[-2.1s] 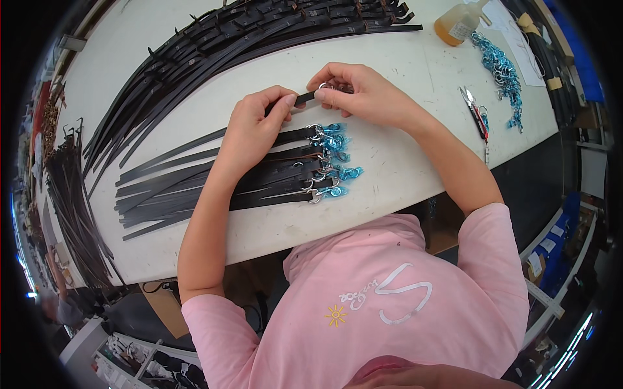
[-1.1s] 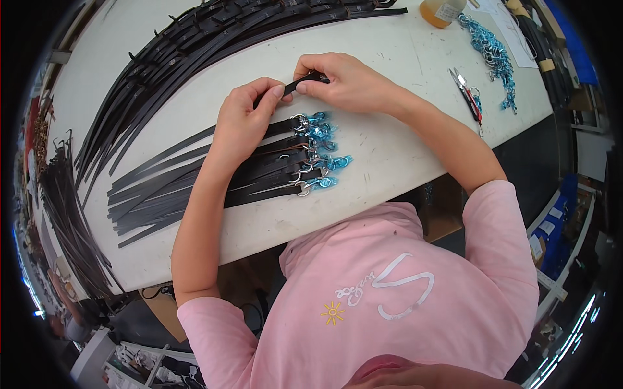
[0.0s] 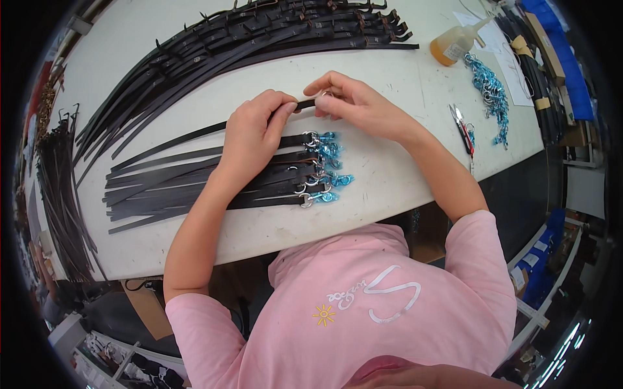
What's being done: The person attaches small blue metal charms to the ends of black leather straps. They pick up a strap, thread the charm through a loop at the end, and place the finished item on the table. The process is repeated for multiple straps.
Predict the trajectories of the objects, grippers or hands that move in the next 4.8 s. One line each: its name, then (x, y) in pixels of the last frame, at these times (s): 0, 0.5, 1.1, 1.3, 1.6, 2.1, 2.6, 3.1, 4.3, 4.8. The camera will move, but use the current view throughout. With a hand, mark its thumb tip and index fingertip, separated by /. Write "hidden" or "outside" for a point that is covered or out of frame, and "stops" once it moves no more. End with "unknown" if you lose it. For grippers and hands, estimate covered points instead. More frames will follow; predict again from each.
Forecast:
black leather strap: (213, 128) (214, 131) (221, 133) (219, 130) (221, 122) (221, 125) (220, 124) (222, 125) (190, 145) (232, 142)
blue metal clasp with ring: (324, 95) (334, 113) (332, 116) (333, 116) (333, 101) (327, 97) (326, 96) (326, 95) hidden (341, 137)
left hand: (292, 107)/(292, 106) (291, 120)/(297, 105) (300, 125)/(304, 111) (298, 123)/(304, 111) (302, 121)/(303, 106) (298, 114)/(299, 101) (299, 112)/(299, 100) (298, 112)/(299, 99) (264, 119)/(261, 126) (221, 70)/(224, 66)
right hand: (316, 103)/(315, 99) (338, 115)/(342, 105) (334, 120)/(335, 109) (326, 121)/(329, 109) (321, 107)/(323, 113) (322, 102)/(318, 107) (321, 102)/(317, 104) (320, 102)/(318, 103) (310, 128)/(318, 128) (312, 272)/(289, 271)

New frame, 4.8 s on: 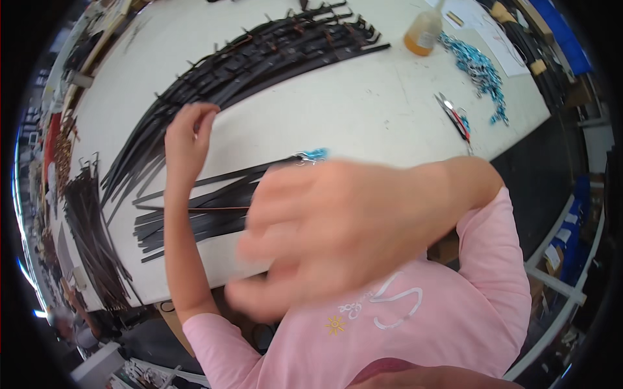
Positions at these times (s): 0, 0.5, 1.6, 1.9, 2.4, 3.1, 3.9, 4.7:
black leather strap: hidden (160, 137) (205, 183) stops
left hand: (212, 114)/(214, 110) (210, 93)/(206, 90) (288, 146)/(297, 147) (291, 145)/(296, 150) (286, 140)/(294, 149) (286, 143)/(293, 149) stops
right hand: (288, 274)/(264, 274) (388, 153)/(358, 113) (297, 136)/(300, 139) (296, 135)/(299, 138) (296, 136)/(300, 139) (300, 140)/(300, 142) stops

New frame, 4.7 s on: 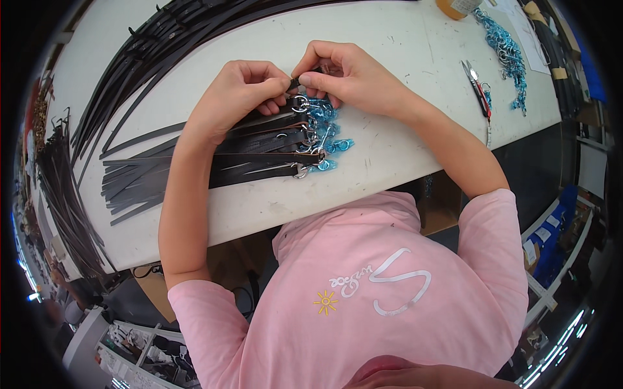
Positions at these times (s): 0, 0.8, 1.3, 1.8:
black leather strap: (180, 126) (196, 123) (194, 126) (179, 130)
left hand: (287, 84)/(290, 90) (291, 89)/(291, 93) (293, 81)/(291, 90) (262, 86)/(267, 80)
right hand: (302, 81)/(300, 82) (300, 80)/(297, 82) (299, 72)/(296, 75) (297, 70)/(295, 61)

